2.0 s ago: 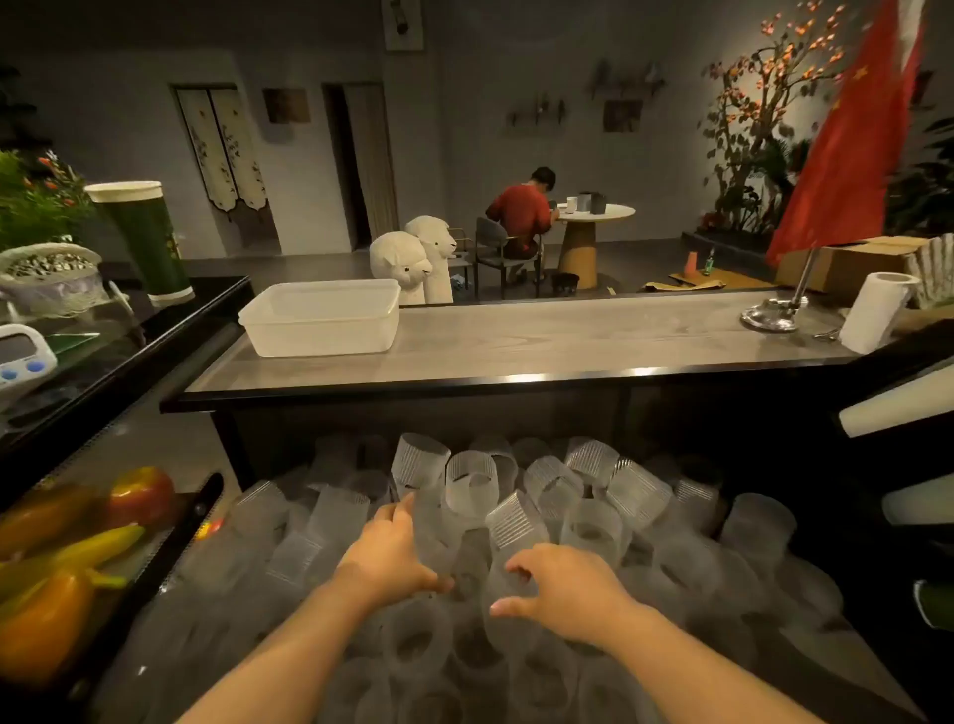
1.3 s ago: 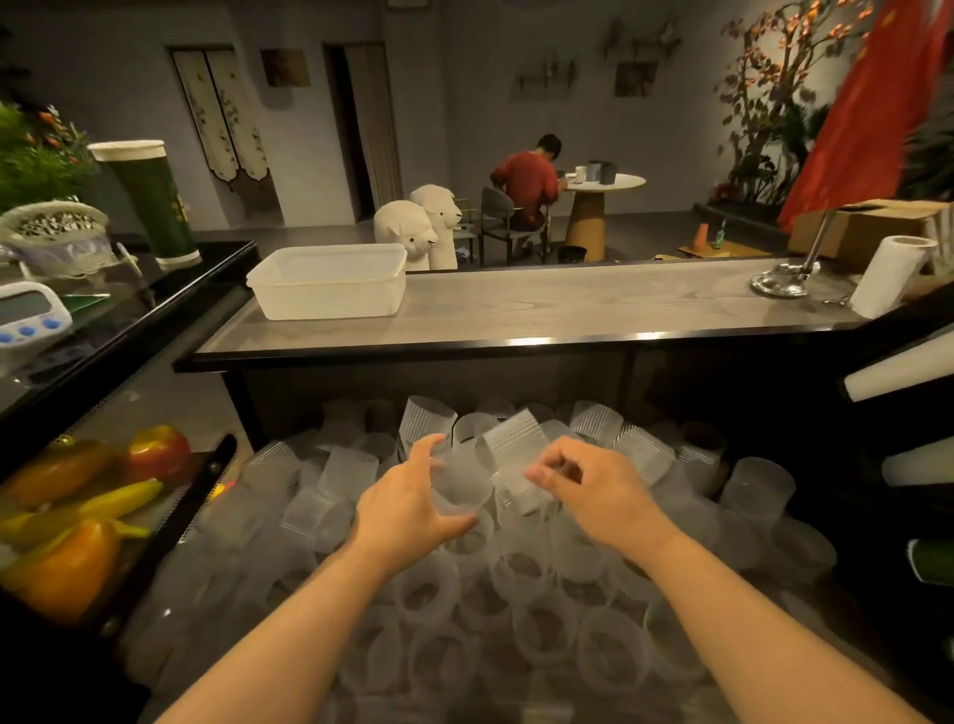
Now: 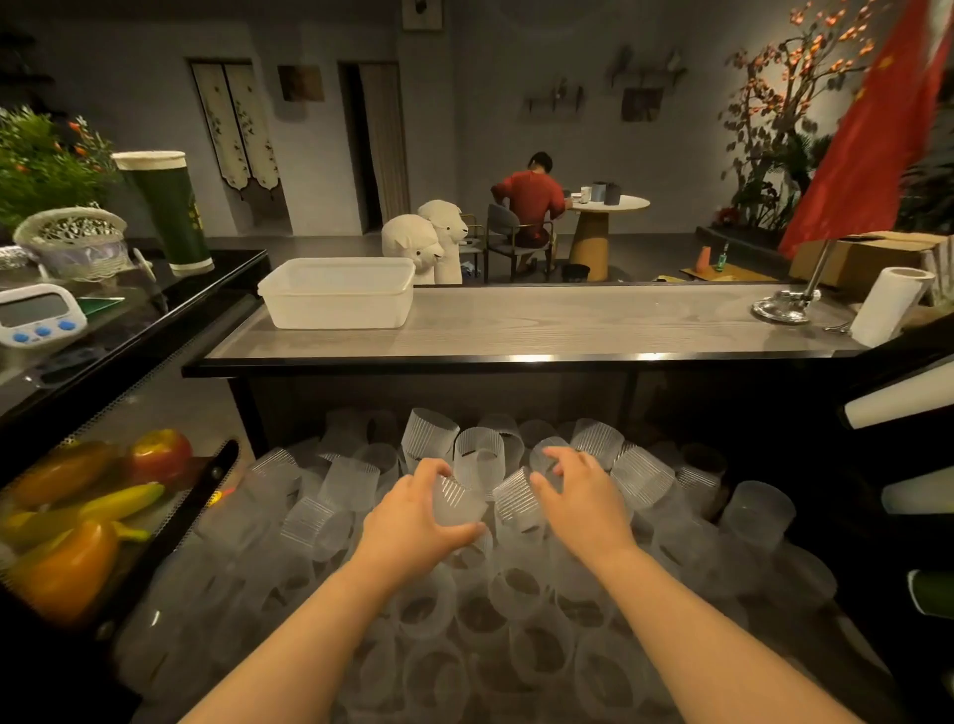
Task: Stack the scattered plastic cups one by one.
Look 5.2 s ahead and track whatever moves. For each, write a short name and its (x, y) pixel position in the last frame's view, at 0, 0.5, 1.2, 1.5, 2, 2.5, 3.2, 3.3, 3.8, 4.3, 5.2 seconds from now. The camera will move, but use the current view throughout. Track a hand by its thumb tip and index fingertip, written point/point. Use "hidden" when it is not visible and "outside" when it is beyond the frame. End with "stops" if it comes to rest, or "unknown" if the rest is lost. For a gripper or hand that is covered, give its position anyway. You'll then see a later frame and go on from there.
stack of clear plastic cups: (458, 503) (448, 513) (476, 502) (480, 503) (488, 506) (492, 522) (495, 528) (497, 524) (441, 512) (422, 520) (457, 515)
clear ribbed plastic cup: (517, 500) (505, 489) (481, 487) hidden hidden hidden hidden hidden hidden hidden hidden
clear ribbed plastic cup: (600, 508) (600, 508) (600, 508) (600, 508) (590, 511) (562, 492) (510, 506) (501, 511) hidden hidden hidden
left hand: (487, 520)/(452, 467) (475, 542)/(442, 458) (511, 538)/(466, 435) (507, 535)/(477, 468) (512, 542)/(483, 468) (514, 557)/(496, 452) (521, 571)/(495, 465) (522, 560)/(497, 465) (470, 546)/(426, 470) (445, 548)/(404, 478) (483, 556)/(454, 466)
right hand: (533, 468)/(543, 445) (517, 483)/(517, 492) (493, 477)/(483, 456) (512, 471)/(509, 489) (588, 531)/(594, 520) (548, 506)/(574, 439) (489, 492)/(481, 451) (475, 485)/(471, 454) (507, 446)/(507, 445) (498, 487)/(499, 496) (518, 477)/(494, 465)

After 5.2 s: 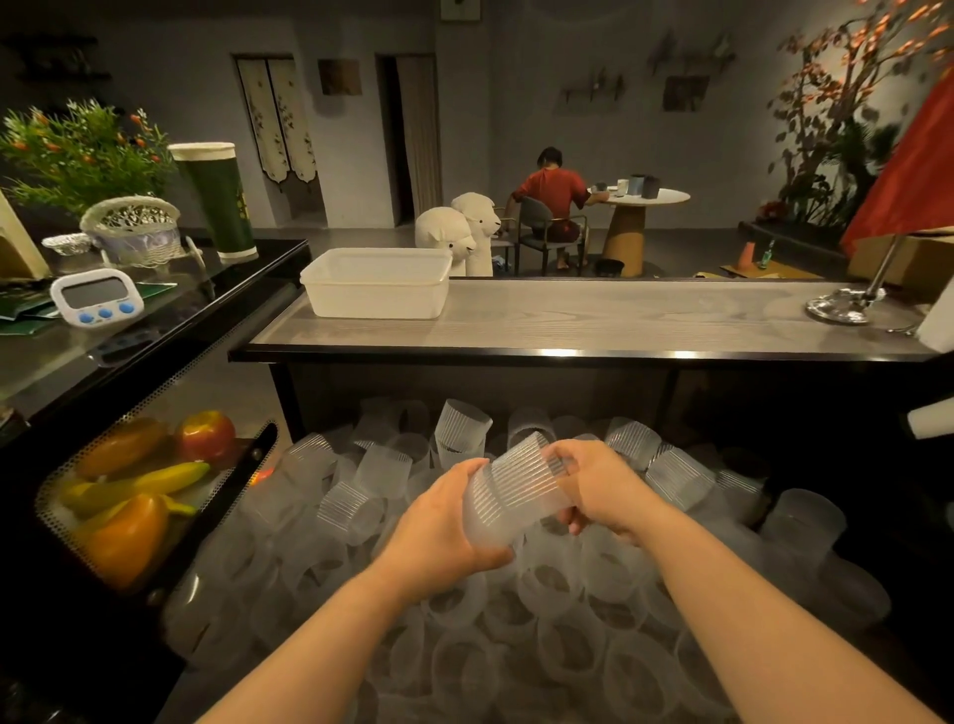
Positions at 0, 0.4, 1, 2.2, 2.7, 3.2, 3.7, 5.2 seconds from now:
stack of clear plastic cups: (495, 509) (512, 513) (469, 503) (498, 515) (461, 478) (443, 493) (461, 500) (427, 501)
clear ribbed plastic cup: (532, 475) (519, 500) hidden hidden hidden hidden hidden hidden
clear ribbed plastic cup: (550, 576) (550, 576) (546, 586) (505, 495) hidden hidden hidden hidden
clear ribbed plastic cup: hidden hidden hidden hidden (495, 541) (499, 544) (500, 460) hidden
clear ribbed plastic cup: hidden hidden hidden hidden hidden hidden (503, 547) (484, 539)
left hand: (521, 551)/(492, 459) (538, 549)/(516, 438) (495, 539)/(465, 445) (527, 556)/(480, 446) (487, 498)/(446, 424) (466, 518)/(429, 443) (486, 539)/(457, 446) (453, 535)/(415, 446)
right hand: (557, 474)/(533, 460) (532, 491)/(514, 478) (560, 599)/(564, 603) (523, 475)/(512, 449) (502, 464)/(489, 436) (526, 552)/(511, 549) (525, 445)/(532, 478) (477, 544)/(480, 534)

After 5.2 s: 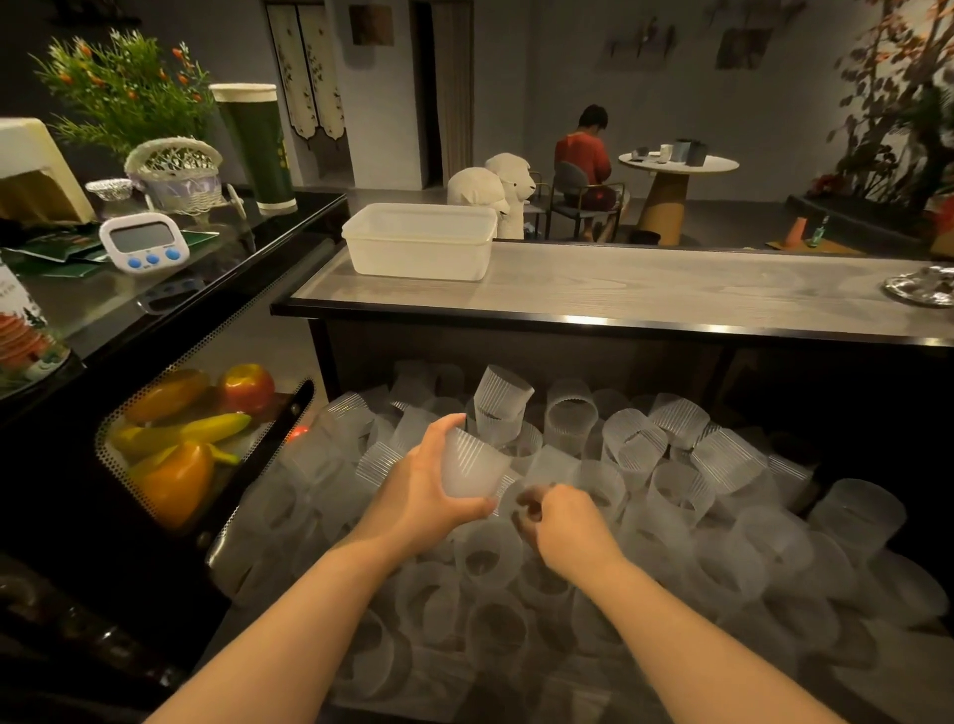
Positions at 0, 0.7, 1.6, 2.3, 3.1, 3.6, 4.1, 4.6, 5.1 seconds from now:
stack of clear plastic cups: (473, 466) (470, 482) (503, 491) (485, 484) (500, 491) (511, 490) (500, 473) (487, 481) (485, 486)
clear ribbed plastic cup: (523, 508) (533, 492) (516, 478) hidden hidden hidden hidden hidden hidden
clear ribbed plastic cup: (543, 579) (543, 579) (543, 579) (538, 573) (562, 437) (530, 457) hidden hidden hidden
clear ribbed plastic cup: (553, 470) (553, 470) (553, 470) (553, 470) (553, 470) (553, 470) (553, 470) (544, 472) (555, 435)
left hand: (498, 501)/(461, 410) (490, 524)/(465, 421) (528, 532)/(511, 414) (506, 526)/(481, 418) (517, 539)/(500, 425) (528, 538)/(510, 422) (521, 512)/(495, 406) (505, 521)/(477, 417) (501, 528)/(479, 422)
right hand: (516, 512)/(519, 501) (577, 484)/(557, 474) (540, 459)/(519, 456) (526, 589)/(527, 584) (597, 439)/(589, 435) (563, 443)/(552, 437) (560, 439)/(545, 421) (531, 492)/(549, 440) (542, 452)/(567, 409)

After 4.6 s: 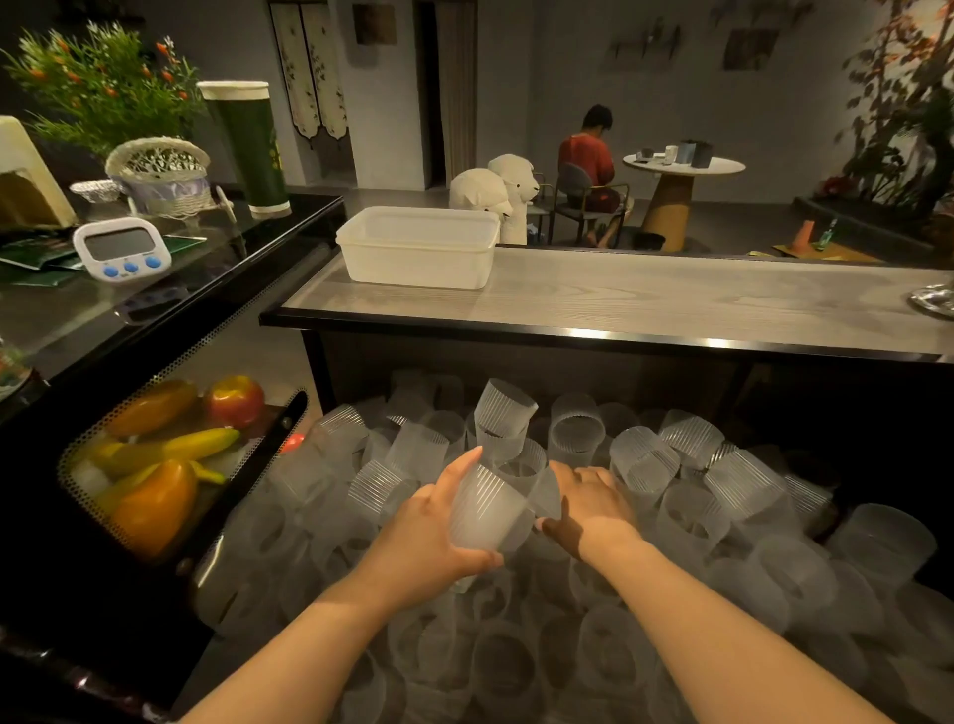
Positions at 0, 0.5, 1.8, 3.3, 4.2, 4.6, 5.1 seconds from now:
stack of clear plastic cups: (487, 511) (486, 515) (534, 521) (554, 512) (546, 524) (557, 534) (541, 528)
clear ribbed plastic cup: (549, 494) (561, 457) hidden hidden hidden hidden hidden
clear ribbed plastic cup: hidden hidden (596, 513) (571, 492) hidden hidden hidden
clear ribbed plastic cup: hidden hidden hidden hidden (662, 540) (616, 471) (559, 492)
left hand: (507, 555)/(478, 440) (502, 562)/(480, 445) (555, 577)/(516, 455) (575, 570)/(539, 440) (563, 585)/(522, 453) (574, 601)/(539, 457) (560, 594)/(521, 451)
right hand: (535, 515)/(554, 458) (547, 475)/(574, 428) (604, 522)/(593, 492) (600, 470)/(569, 455) (672, 535)/(674, 550) (652, 462)/(649, 466) (590, 471)/(571, 449)

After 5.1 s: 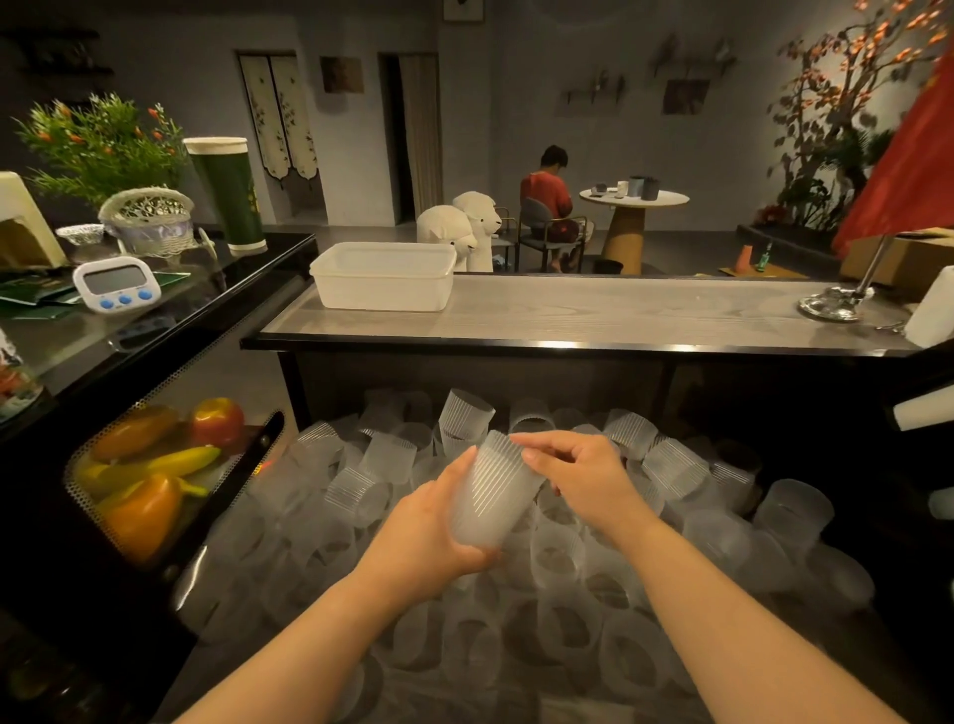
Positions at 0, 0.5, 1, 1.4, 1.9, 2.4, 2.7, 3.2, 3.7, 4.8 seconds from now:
stack of clear plastic cups: (490, 500) (446, 480) (418, 477) (422, 478) (431, 469) (426, 473) (426, 470) (441, 469) (484, 476) (485, 482)
clear ribbed plastic cup: (465, 417) (463, 412) (459, 402) (457, 423) (438, 446) hidden hidden hidden hidden hidden
clear ribbed plastic cup: (461, 446) (461, 446) (461, 446) (461, 446) (461, 446) (461, 446) (464, 429) (495, 400) (499, 441) hidden
left hand: (507, 553)/(472, 438) (459, 527)/(422, 432) (435, 519)/(394, 434) (438, 523)/(400, 434) (451, 513)/(408, 426) (443, 518)/(401, 433) (445, 516)/(401, 432) (456, 517)/(416, 427) (498, 534)/(462, 426) (506, 543)/(458, 431)
right hand: (528, 450)/(512, 432) (486, 414)/(486, 394) (461, 405)/(463, 403) (468, 395)/(464, 395) (447, 422)/(437, 411) (463, 441)/(458, 414) (467, 446)/(461, 436) (519, 379)/(514, 377) (515, 417)/(510, 415) (569, 618)/(571, 614)

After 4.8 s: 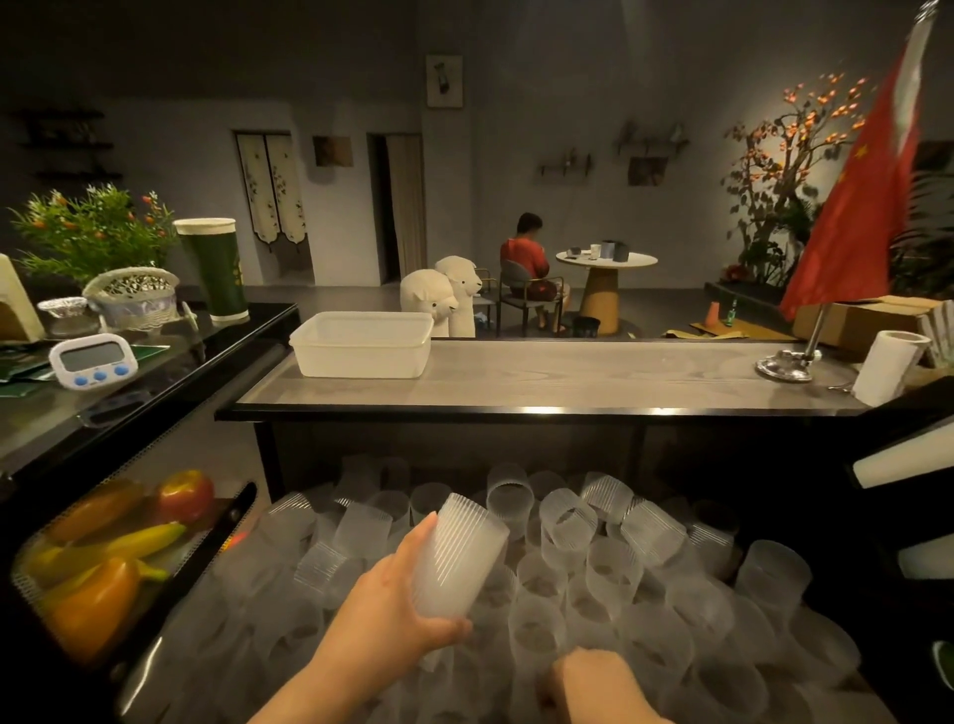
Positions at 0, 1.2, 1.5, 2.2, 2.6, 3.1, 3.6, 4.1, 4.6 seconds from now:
stack of clear plastic cups: (458, 557) (487, 566) (486, 564) (499, 574) (500, 570) (495, 575) (489, 580) (483, 586) (495, 619)
clear ribbed plastic cup: (543, 685) (548, 509) (548, 509) (547, 505) (520, 529) hidden hidden hidden hidden
clear ribbed plastic cup: (537, 628) (537, 628) (537, 628) (537, 628) (537, 628) (542, 590) (548, 546) (555, 496) (537, 527)
left hand: (478, 624)/(430, 504) (504, 630)/(463, 498) (502, 631)/(462, 497) (516, 645)/(480, 506) (516, 646)/(480, 512) unknown
right hand: (550, 705)/(553, 699) (569, 492)/(567, 495) (571, 490)/(566, 489) (575, 483)/(570, 480) (543, 509)/(527, 493) unknown

